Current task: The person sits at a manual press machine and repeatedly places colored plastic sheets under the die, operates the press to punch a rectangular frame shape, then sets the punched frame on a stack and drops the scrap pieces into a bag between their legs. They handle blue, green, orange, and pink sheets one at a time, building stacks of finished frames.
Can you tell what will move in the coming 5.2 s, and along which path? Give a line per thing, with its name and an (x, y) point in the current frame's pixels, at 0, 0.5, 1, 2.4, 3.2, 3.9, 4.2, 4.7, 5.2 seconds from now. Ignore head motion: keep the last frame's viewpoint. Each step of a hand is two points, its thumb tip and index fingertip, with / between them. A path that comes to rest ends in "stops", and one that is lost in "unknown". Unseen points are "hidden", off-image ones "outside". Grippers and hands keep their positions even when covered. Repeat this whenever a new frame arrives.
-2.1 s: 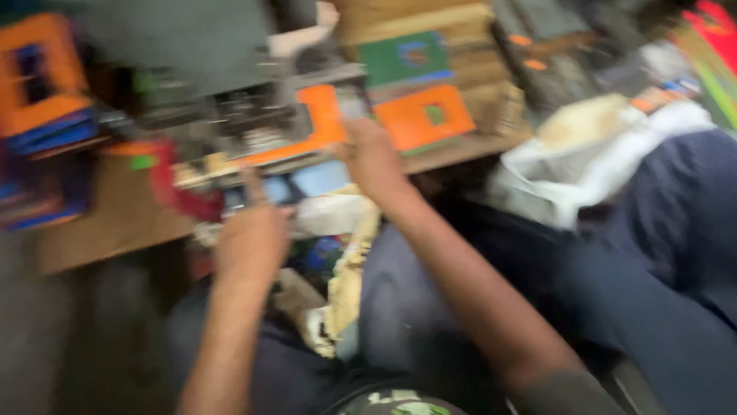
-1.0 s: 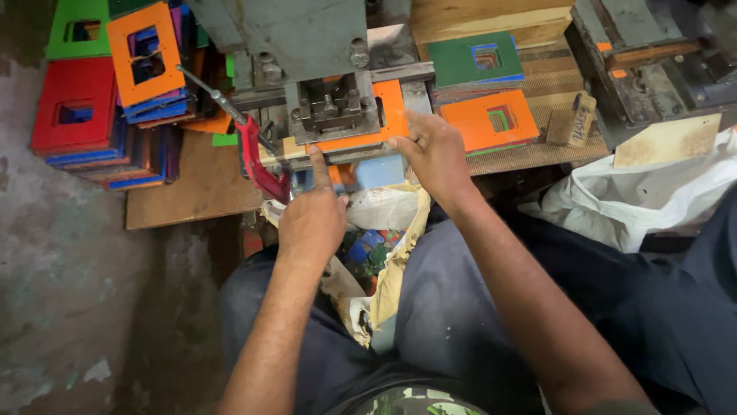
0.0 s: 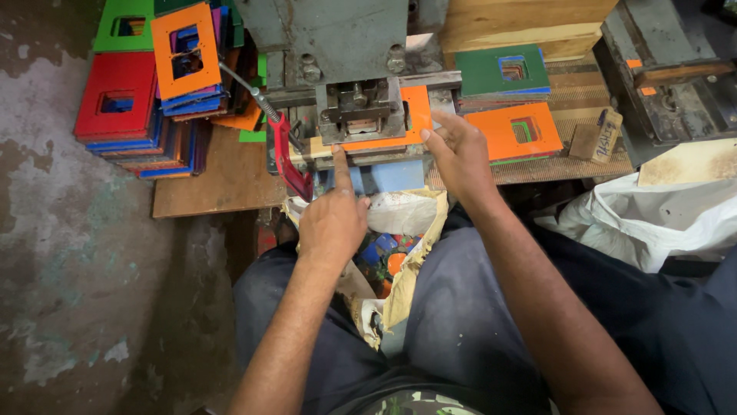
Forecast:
orange plastic sheet: (382, 120) (388, 130) (269, 249) (183, 51) stops
orange plastic sheet: (514, 131) (514, 131) (508, 131) (511, 128) (440, 115) (380, 121) stops
left hand: (365, 204)/(328, 148) (363, 189)/(329, 154) (210, 274)/(219, 264) (224, 139)/(243, 157) (386, 195)/(393, 146) (352, 206)/(332, 153) stops
right hand: (423, 132)/(429, 113) (430, 142)/(428, 120) (541, 134)/(557, 138) (573, 132)/(564, 140) (474, 133)/(488, 103) (414, 144)/(432, 121) stops

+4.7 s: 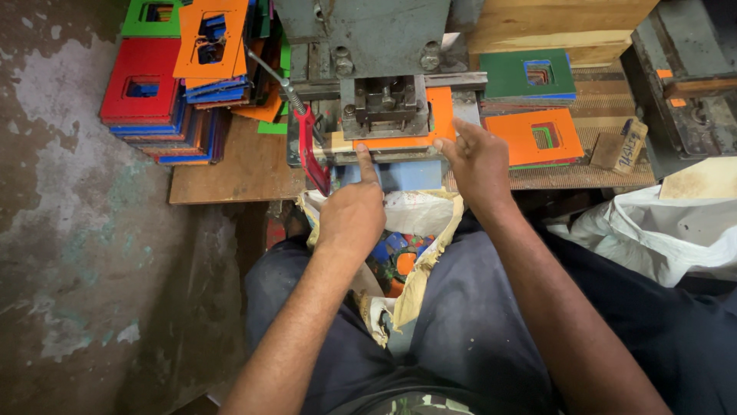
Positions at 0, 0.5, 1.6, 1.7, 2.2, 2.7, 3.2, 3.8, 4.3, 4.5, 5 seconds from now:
orange plastic sheet: (403, 119) (403, 120) (402, 118) (403, 118) (408, 123) (371, 262) (177, 37) outside stops
orange plastic sheet: (534, 137) (534, 137) (534, 137) (534, 137) (534, 137) (534, 137) (534, 137) (534, 134) (518, 117) (477, 120) (455, 116)
left hand: (367, 202)/(352, 146) (367, 201)/(352, 146) (386, 254)/(375, 216) (380, 259)/(369, 225) (374, 234)/(360, 222) (310, 284)/(313, 284) (159, 91)/(165, 100) (181, 16)/(180, 11) (406, 204)/(402, 164) (436, 195)/(436, 144) (399, 194)/(403, 141)
right hand: (435, 144)/(454, 122) (435, 145)/(453, 122) (442, 132)/(450, 115) (443, 132)/(450, 115) (449, 133)/(447, 123) (467, 234)/(459, 211) (553, 131)/(587, 141) (562, 129)/(574, 141) (579, 123)/(568, 116) (526, 126)/(518, 120) (490, 141)/(496, 112)

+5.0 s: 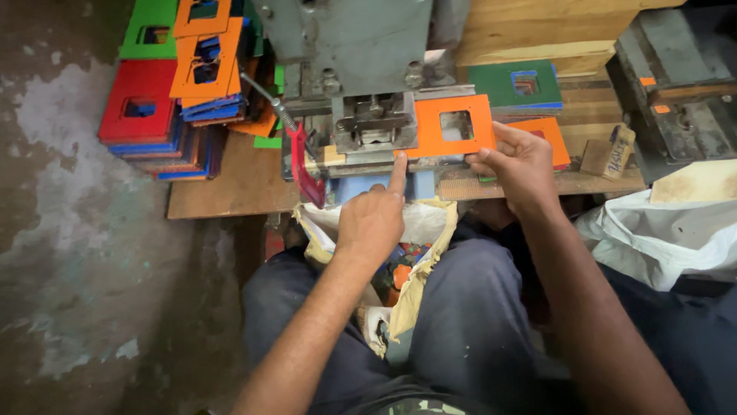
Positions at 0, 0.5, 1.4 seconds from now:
orange plastic sheet: (446, 127) (394, 132) (394, 133)
left hand: (393, 205)/(396, 153) (369, 215)/(356, 158) (378, 210)/(351, 156)
right hand: (481, 151)/(487, 122) (430, 158)/(445, 136) (428, 159)/(442, 135)

